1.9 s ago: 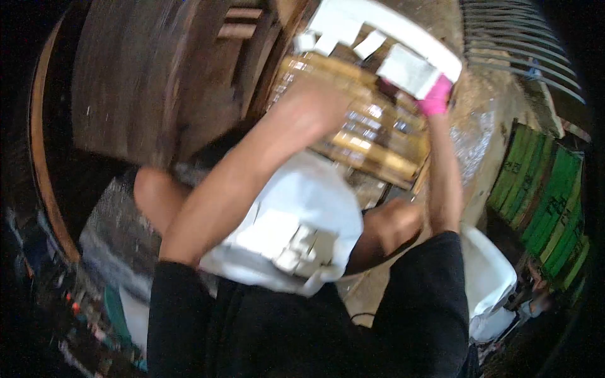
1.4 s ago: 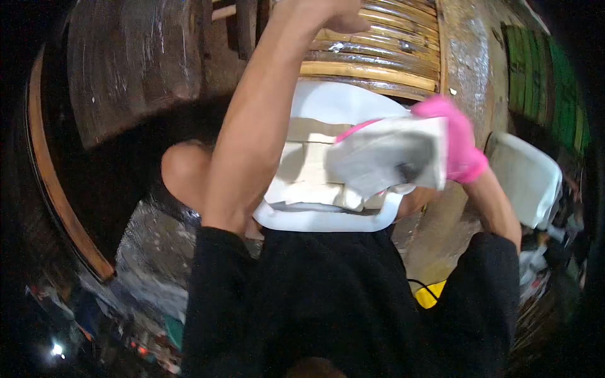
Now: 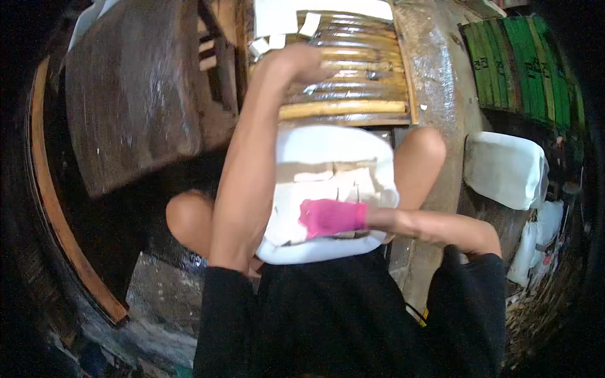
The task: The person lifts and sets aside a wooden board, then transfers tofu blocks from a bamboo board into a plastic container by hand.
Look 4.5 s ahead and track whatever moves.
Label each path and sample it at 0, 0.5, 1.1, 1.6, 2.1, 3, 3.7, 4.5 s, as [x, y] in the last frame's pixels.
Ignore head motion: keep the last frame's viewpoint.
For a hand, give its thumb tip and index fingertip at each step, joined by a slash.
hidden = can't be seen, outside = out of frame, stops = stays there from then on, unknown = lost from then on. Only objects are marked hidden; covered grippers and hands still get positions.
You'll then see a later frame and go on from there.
slab of white tofu blocks: [282, 21] [282, 21] [279, 22] [276, 19] [349, 12] [311, 214] [317, 211] hidden
pair of small tofu cubes: [268, 43] [268, 43] [268, 43] [268, 43] [268, 43] [268, 43] [268, 43] [256, 47]
left hand: [335, 74]/[312, 70] [320, 77]/[302, 78] [320, 71]/[309, 68] [321, 71]/[307, 68] [307, 77]/[301, 77] [330, 67]/[326, 64] [327, 81]/[327, 76] [314, 64]/[312, 65]
right hand: [308, 225]/[310, 220] [351, 23]/[346, 25] [300, 10]/[284, 15] [293, 6]/[272, 13] [363, 8]/[360, 3] [312, 190]/[326, 193] [328, 194]/[344, 187] [284, 68]/[296, 58]

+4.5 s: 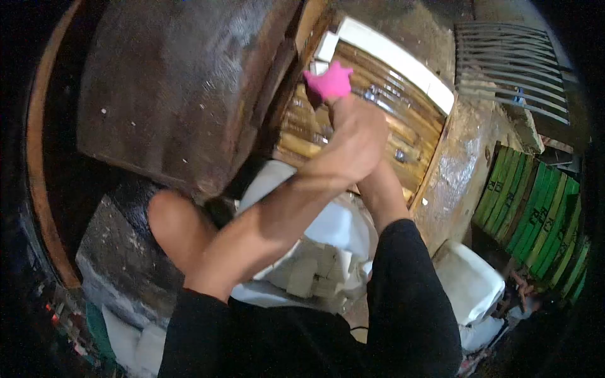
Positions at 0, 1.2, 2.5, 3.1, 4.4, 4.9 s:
pair of small tofu cubes: [319, 69] [295, 276] hidden hidden hidden hidden
narrow white tofu piece: [327, 46] hidden [317, 55] [417, 226] hidden hidden
left hand: [369, 144]/[366, 140] [370, 160]/[373, 150] [376, 135]/[373, 131] [379, 150]/[378, 143] [367, 138]/[355, 131] [366, 147]/[358, 137]
right hand: [330, 104]/[346, 100] [321, 258]/[330, 240] [313, 58]/[318, 43] [403, 261]/[402, 227] [458, 106]/[456, 106] [459, 91]/[446, 82]

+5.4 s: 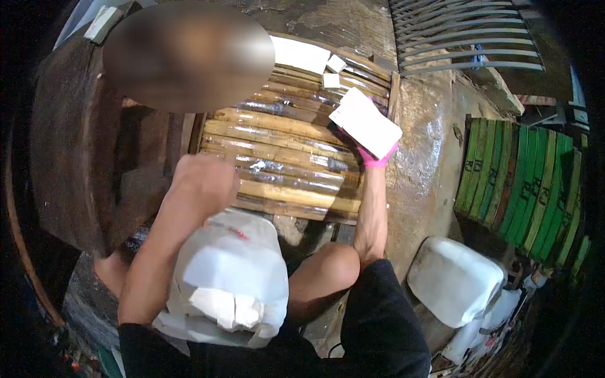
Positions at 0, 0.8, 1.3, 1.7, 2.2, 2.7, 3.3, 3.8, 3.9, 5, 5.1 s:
long slab of white tofu blocks: [365, 123] [231, 319] [189, 303] [209, 285] [189, 294] [212, 269] [196, 281] hidden hidden hidden hidden
left hand: [234, 175]/[222, 170] [87, 258]/[100, 230] [72, 263]/[77, 239] [81, 278]/[86, 260] [86, 279]/[89, 262] [104, 288]/[109, 269] [171, 290]/[175, 268] [243, 192]/[226, 181] [243, 189]/[227, 178] [236, 188]/[229, 176] [236, 187]/[228, 175]
right hand: [378, 121]/[372, 100] [283, 323]/[239, 299] [165, 309]/[170, 293] [194, 290]/[200, 269] [185, 295]/[208, 273] [236, 276]/[239, 272] [220, 298]/[227, 281] [326, 109]/[352, 106] [323, 99]/[351, 95] [345, 50]/[325, 51] [336, 47]/[314, 47]

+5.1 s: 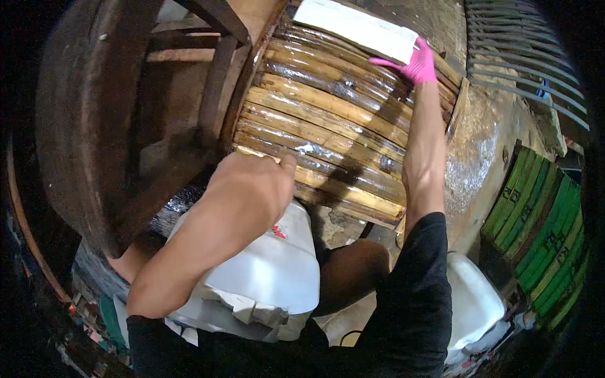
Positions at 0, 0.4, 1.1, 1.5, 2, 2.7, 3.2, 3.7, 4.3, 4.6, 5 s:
slab of white tofu blocks: [386, 40] [413, 110] [217, 304] [219, 294] [210, 298] [215, 300] hidden hidden hidden hidden hidden
slab of white tofu blocks: [333, 18] [333, 18] [333, 18] [333, 18] [333, 18] [333, 18] [333, 18] [338, 17] [323, 15] [332, 24] [396, 255]
left hand: [285, 190]/[277, 172] [277, 186]/[268, 180] [271, 196]/[261, 177] [275, 195]/[274, 172] [289, 186]/[274, 179] [284, 209]/[275, 187] [273, 184]/[262, 171] [274, 185]/[266, 170] [275, 187]/[270, 169] [272, 181]/[264, 167] [260, 183]/[256, 172]
right hand: [416, 36]/[389, 29] [450, 113]/[426, 93] [205, 308]/[202, 279] [197, 283]/[200, 274] [199, 283]/[204, 275] [204, 316]/[221, 290] [410, 48]/[406, 51] [373, 13]/[352, 12] [355, 9]/[333, 3] [364, 22]/[336, 8] [485, 237]/[432, 210]

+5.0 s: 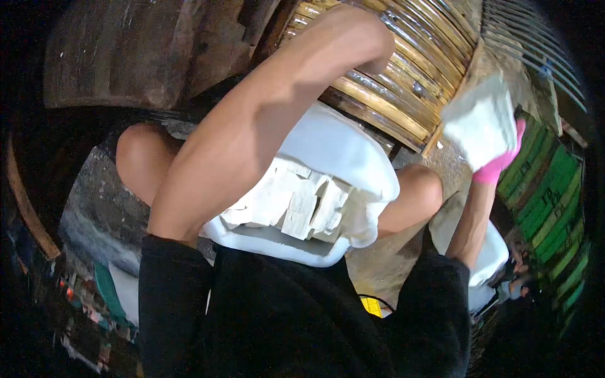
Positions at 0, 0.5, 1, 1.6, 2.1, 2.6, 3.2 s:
slab of white tofu blocks: [480, 123] [330, 243] [297, 222] [296, 211] [298, 206] [287, 215] hidden
left hand: [357, 58]/[345, 53] [369, 67]/[365, 59] [368, 67]/[367, 65] [374, 77]/[371, 72] [373, 73]/[369, 67] [369, 77]/[363, 73] [361, 66]/[356, 68]
right hand: [525, 126]/[497, 93] [351, 203]/[334, 206] [278, 186]/[304, 207] [294, 219]/[313, 210] [314, 216]/[326, 203] [308, 257]/[321, 205] outside

